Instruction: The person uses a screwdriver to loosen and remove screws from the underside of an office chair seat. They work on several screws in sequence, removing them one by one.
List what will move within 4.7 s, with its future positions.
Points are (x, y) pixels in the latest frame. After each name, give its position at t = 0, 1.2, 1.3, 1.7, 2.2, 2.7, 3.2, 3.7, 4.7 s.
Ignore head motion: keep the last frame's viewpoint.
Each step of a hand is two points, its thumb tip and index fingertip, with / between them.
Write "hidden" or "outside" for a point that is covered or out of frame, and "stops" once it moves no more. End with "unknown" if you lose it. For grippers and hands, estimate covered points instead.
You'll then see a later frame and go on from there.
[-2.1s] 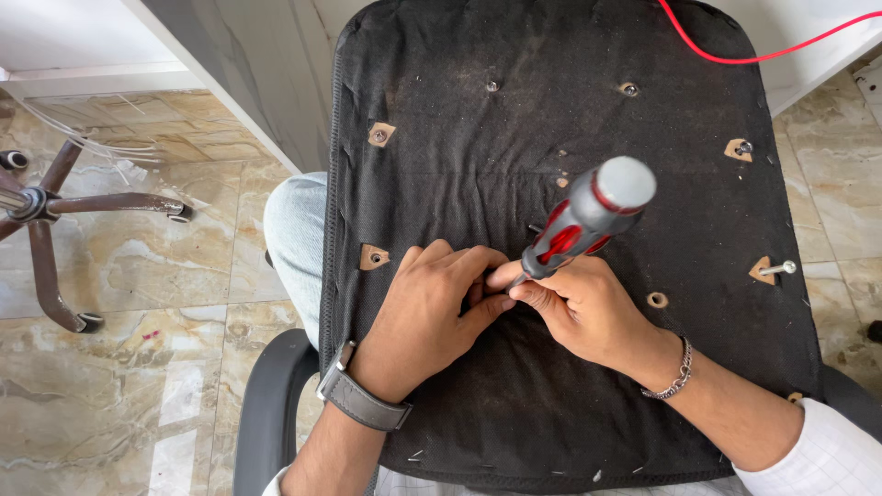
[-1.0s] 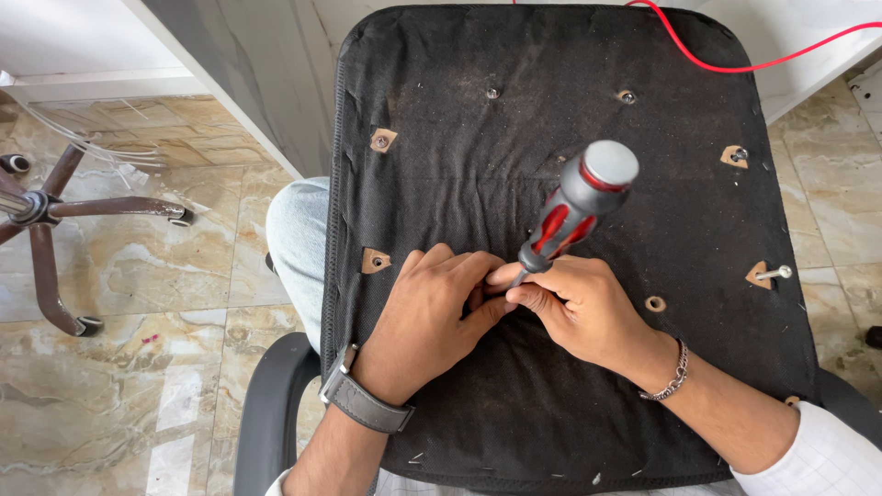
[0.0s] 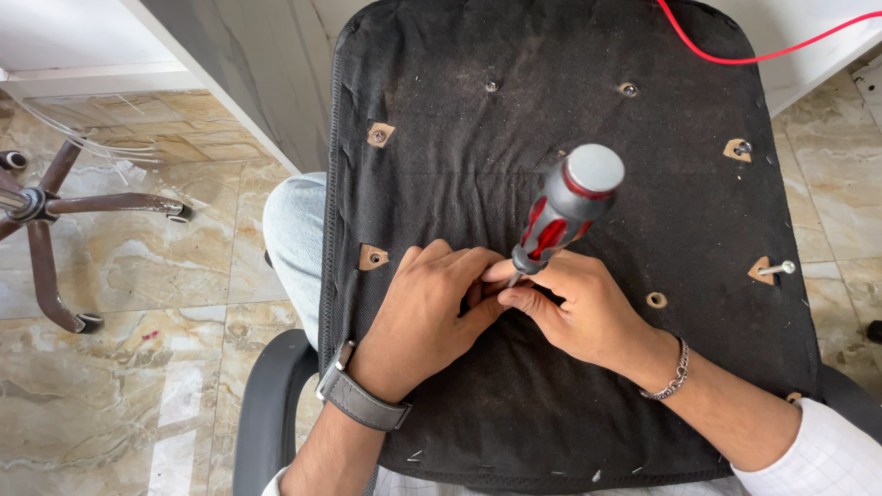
red and grey screwdriver: (560, 215) (531, 251) (553, 271) (578, 239) (574, 226) (568, 189) (528, 215) (582, 219) (507, 264)
right hand: (502, 297)/(492, 277) (499, 308)/(497, 298) (500, 309)/(505, 296) (496, 305)/(489, 285) (501, 299)/(487, 278) (503, 290)/(496, 274) (502, 294)/(497, 281) (502, 302)/(507, 290) (501, 300)/(502, 294)

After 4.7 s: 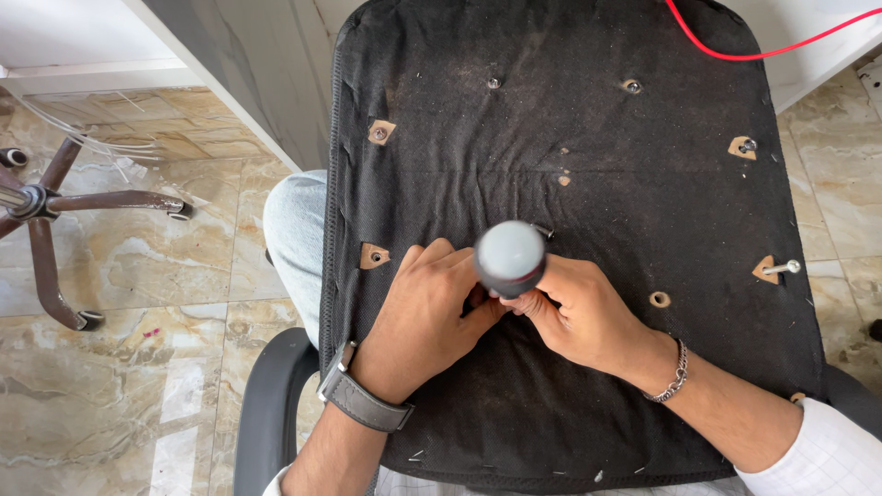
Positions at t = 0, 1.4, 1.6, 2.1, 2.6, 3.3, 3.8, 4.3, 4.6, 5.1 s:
red and grey screwdriver: (510, 262) (547, 215) (561, 198) (570, 232) (576, 242) (578, 217) (568, 198) (567, 206) (579, 225) (583, 220)
left hand: (502, 308)/(489, 296) (510, 302)/(495, 295) (510, 301)/(499, 292) (510, 305)/(497, 291) (510, 303)/(500, 289) (510, 303)/(510, 274) (515, 301)/(501, 287) (512, 301)/(499, 285) (508, 304)/(502, 280) (508, 304)/(505, 280)

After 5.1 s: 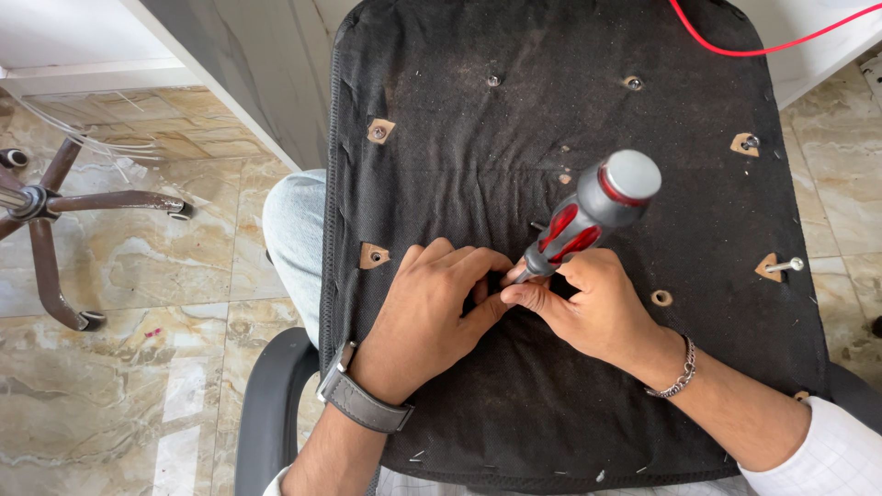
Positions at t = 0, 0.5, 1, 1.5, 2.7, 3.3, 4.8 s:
red and grey screwdriver: (584, 218) (542, 220) (537, 205) (564, 224) (547, 225) (587, 231) (552, 203)

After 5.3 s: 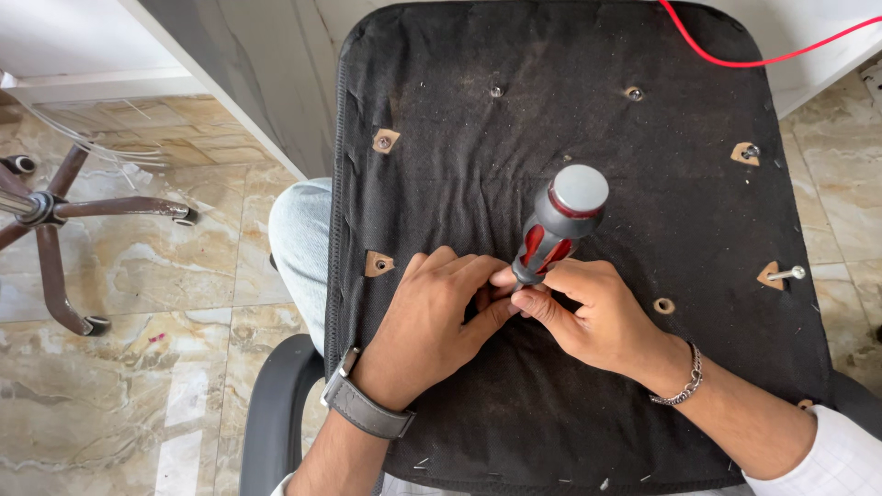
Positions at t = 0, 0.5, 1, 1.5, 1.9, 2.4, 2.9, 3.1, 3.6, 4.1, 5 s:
red and grey screwdriver: (554, 231) (601, 250) (581, 247) (586, 219) (571, 213) (579, 246) (579, 225) (590, 235) (576, 272) (559, 232) (607, 287)

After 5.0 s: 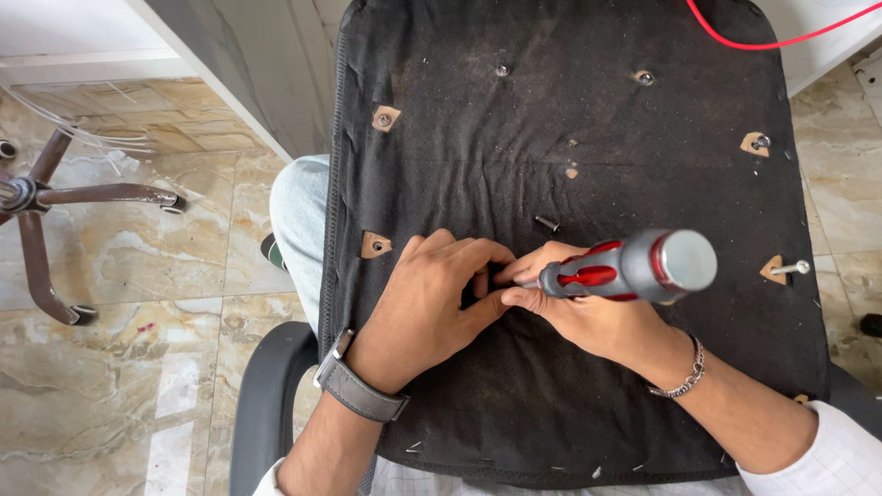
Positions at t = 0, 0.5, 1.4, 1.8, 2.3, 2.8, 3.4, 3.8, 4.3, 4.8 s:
red and grey screwdriver: (609, 271) (565, 201) (606, 268) (574, 222) (579, 174) (624, 209) (593, 178) (589, 192) (584, 191) (571, 192)
right hand: (510, 301)/(512, 282) (509, 295)/(502, 276) (510, 299)/(518, 288) (509, 296)/(504, 278) (517, 277)/(505, 273) (511, 286)/(511, 281) (520, 269)/(504, 251) (512, 277)/(506, 266) (505, 286)/(505, 273) (508, 283)/(509, 269)

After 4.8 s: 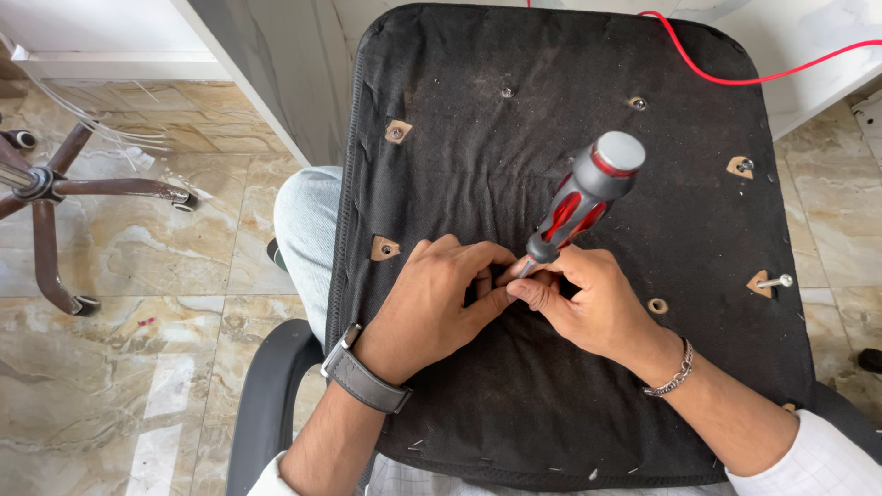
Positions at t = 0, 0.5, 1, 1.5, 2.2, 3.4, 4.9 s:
red and grey screwdriver: (576, 205) (603, 214) (606, 194) (645, 213) (658, 269) (771, 303) (880, 411)
left hand: (514, 296)/(510, 275) (513, 296)/(512, 275) (504, 259)/(508, 281) (366, 221)/(360, 229) (506, 393)/(482, 302) (386, 301)/(362, 267) (349, 294)/(309, 241)
right hand: (512, 289)/(513, 276) (514, 294)/(516, 284) (526, 277)/(518, 272) (535, 263)/(529, 261) (542, 304)/(523, 306) (627, 316)/(607, 315) (714, 367)/(691, 359)

